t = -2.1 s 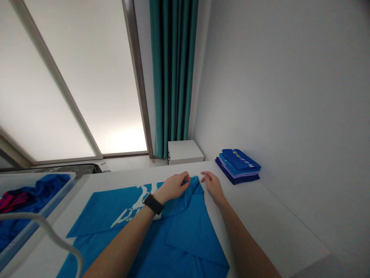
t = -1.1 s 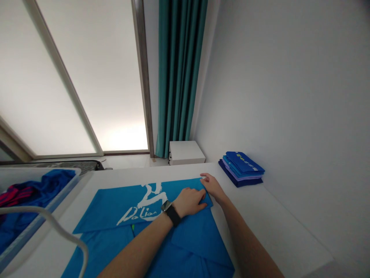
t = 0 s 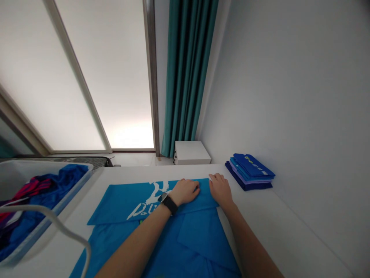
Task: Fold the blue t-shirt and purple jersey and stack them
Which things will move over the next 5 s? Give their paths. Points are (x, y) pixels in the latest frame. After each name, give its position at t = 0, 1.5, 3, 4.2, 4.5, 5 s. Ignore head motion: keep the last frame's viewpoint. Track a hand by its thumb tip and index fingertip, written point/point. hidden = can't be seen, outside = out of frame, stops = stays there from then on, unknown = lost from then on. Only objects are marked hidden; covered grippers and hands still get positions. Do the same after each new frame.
blue t-shirt with white print: (165, 226) (162, 227) (164, 222) stops
left hand: (199, 189)/(197, 191) (135, 195)/(138, 183) (154, 197)/(155, 183) (123, 190)/(125, 181) (115, 181)/(121, 177) (116, 181)/(120, 181)
right hand: (211, 181)/(208, 176) (195, 189)/(196, 179) (191, 187)/(194, 176) (197, 187)/(197, 178) (198, 186)/(198, 177) (202, 176)/(200, 174)

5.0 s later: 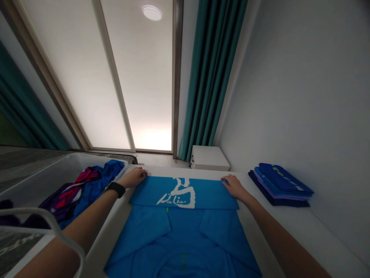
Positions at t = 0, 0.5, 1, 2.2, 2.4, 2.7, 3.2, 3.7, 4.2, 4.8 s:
blue t-shirt with white print: (184, 219) (184, 218) (186, 211) (185, 222) (186, 229) (185, 228) (185, 219) stops
left hand: (145, 177)/(148, 177) (144, 180)/(145, 179) (148, 172)/(147, 172) (125, 199)/(127, 197) (114, 233)/(119, 232) (127, 230)/(122, 234) (131, 215)/(126, 219) (127, 225)/(127, 223) (127, 222)/(127, 224) (128, 219)/(126, 223)
right hand: (223, 182)/(221, 180) (222, 185)/(223, 187) (220, 179)/(220, 180) (242, 206)/(242, 208) (252, 229)/(247, 228) (242, 223)/(239, 219) (240, 216)/(236, 204) (240, 216)/(236, 204) (241, 216)/(236, 205) (243, 220)/(236, 209)

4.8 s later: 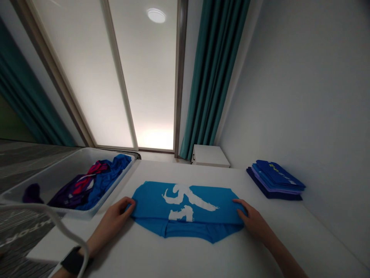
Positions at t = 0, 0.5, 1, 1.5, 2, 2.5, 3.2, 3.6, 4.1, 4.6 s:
left hand: (136, 204)/(134, 208) (137, 208)/(136, 205) (133, 205)/(135, 204) (128, 207)/(134, 204) (135, 194)/(138, 191) (145, 182)/(148, 183) (146, 182)/(148, 180) (146, 184)/(148, 180) (143, 185)/(145, 182) (130, 201)/(135, 195)
right hand: (238, 209)/(233, 201) (238, 212)/(232, 200) (193, 202)/(187, 196) (132, 216)/(136, 207) (159, 177)/(163, 184) (149, 188)/(151, 193) (149, 196)/(144, 193) (157, 196)/(156, 185) (156, 196)/(157, 184) (155, 195)/(157, 182)

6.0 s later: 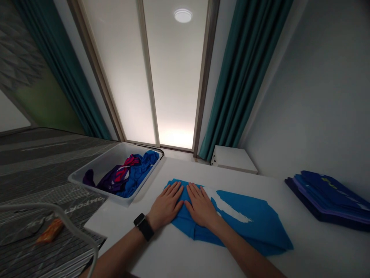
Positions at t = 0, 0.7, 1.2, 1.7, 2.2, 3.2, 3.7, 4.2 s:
blue t-shirt with white print: (219, 215) (215, 213) (212, 212) (211, 212) (212, 210) (211, 209) (213, 210) (212, 206)
left hand: (183, 202)/(185, 187) (197, 201)/(198, 187) (196, 201)/(198, 187) (196, 201)/(197, 187) (191, 197)/(191, 184) (179, 180)/(183, 177) (177, 183)/(177, 182) (177, 179)/(177, 179)

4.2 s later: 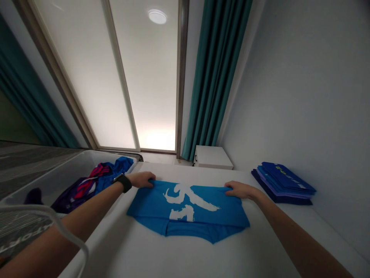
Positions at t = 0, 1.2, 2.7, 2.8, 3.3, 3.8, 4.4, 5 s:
blue t-shirt with white print: (188, 208) (188, 195) (190, 207) stops
left hand: (152, 186)/(152, 185) (139, 207)/(147, 204) (152, 206)/(156, 189) (144, 205)/(150, 189) (131, 213)/(140, 202) (130, 211)/(135, 213) (132, 213)/(134, 215) (131, 210)/(138, 204)
right hand: (227, 194)/(227, 195) (240, 215)/(232, 213) (183, 204)/(185, 189) (173, 202)/(174, 188) (150, 187)/(150, 183) (151, 184)/(152, 184) (154, 182)/(153, 181) (139, 216)/(139, 200)

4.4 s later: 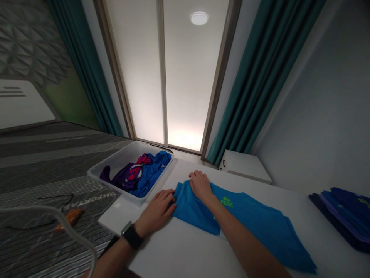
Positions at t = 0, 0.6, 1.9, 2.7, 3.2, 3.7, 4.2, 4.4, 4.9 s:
blue t-shirt with white print: (234, 218) (233, 219) (232, 216) (228, 213) (220, 210) (217, 208) (217, 208) (216, 208) (214, 208)
left hand: (175, 205)/(175, 206) (174, 202)/(179, 198) (191, 207)/(191, 190) (211, 215)/(216, 198) (204, 211)/(209, 195) (271, 246)/(277, 229) (278, 232)/(285, 227) (278, 215)/(281, 209) (275, 207)/(271, 207)
right hand: (192, 179)/(190, 178) (180, 209)/(178, 194) (220, 214)/(218, 198) (237, 219)/(236, 202) (244, 222)/(240, 205) (282, 215)/(272, 212) (296, 238)/(288, 235) (297, 244)/(290, 245) (297, 249)/(291, 250)

